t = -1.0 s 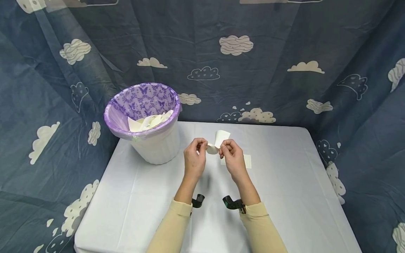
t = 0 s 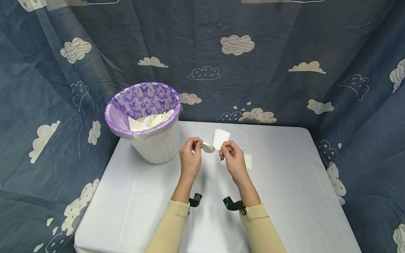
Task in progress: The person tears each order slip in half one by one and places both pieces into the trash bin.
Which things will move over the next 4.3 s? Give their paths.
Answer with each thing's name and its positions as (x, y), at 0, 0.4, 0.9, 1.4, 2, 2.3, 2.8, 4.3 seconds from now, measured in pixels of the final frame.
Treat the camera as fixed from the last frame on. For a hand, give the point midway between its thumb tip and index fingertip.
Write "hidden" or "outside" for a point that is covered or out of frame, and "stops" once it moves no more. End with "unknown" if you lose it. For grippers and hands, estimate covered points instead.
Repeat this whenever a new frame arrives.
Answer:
white paper order slip: (217, 141) (218, 139) (223, 140) (228, 141) (224, 136) (222, 132) (218, 124) (174, 106)
torn half of white slip: hidden hidden (205, 144) (203, 144) (203, 141) (200, 137) (192, 127) (156, 113)
left hand: (208, 141) (206, 141) (201, 140) (201, 139) (201, 136) (198, 132) (192, 126) (158, 113)
right hand: (227, 147) (227, 148) (232, 148) (236, 147) (232, 142) (230, 138) (226, 131) (184, 112)

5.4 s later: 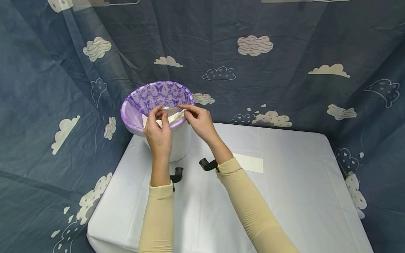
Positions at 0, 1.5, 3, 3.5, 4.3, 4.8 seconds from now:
white paper order slip: (249, 163) (249, 163) (249, 163) (258, 160) stops
left hand: (170, 110) (211, 123) (244, 155) (246, 156) stops
right hand: (188, 109) (224, 129) (257, 159) (259, 158) (256, 156) (254, 157)

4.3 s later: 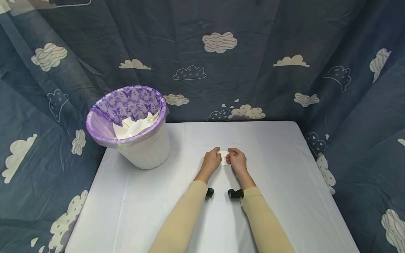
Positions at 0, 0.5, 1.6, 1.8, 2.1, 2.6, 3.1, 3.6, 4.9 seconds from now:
white paper order slip: (224, 157) (225, 158) (224, 160) (222, 159) (218, 156) (209, 154) (201, 156) (199, 156) (197, 152)
left hand: (225, 150) (228, 151) (228, 149) (227, 147) (223, 145) (216, 141) (209, 143) (208, 143) (203, 140)
right hand: (235, 151) (232, 151) (230, 151) (228, 149) (226, 146) (217, 142) (211, 144) stops

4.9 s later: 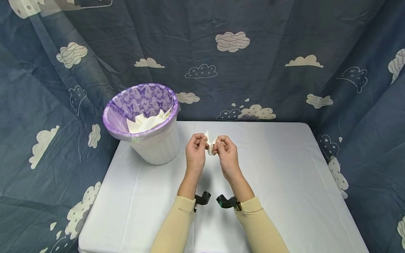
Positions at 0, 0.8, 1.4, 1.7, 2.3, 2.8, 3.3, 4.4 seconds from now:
white paper order slip: (211, 145) (212, 143) (216, 136) (219, 134) (225, 130) (224, 128) (212, 114) (165, 105)
torn half of white slip: hidden hidden (203, 138) (202, 138) (200, 135) (198, 132) (184, 120) (133, 108)
left hand: (213, 137) (209, 138) (204, 136) (202, 136) (200, 136) (198, 134) (182, 124) (136, 112)
right hand: (221, 140) (225, 140) (230, 140) (231, 141) (236, 140) (237, 136) (225, 124) (181, 109)

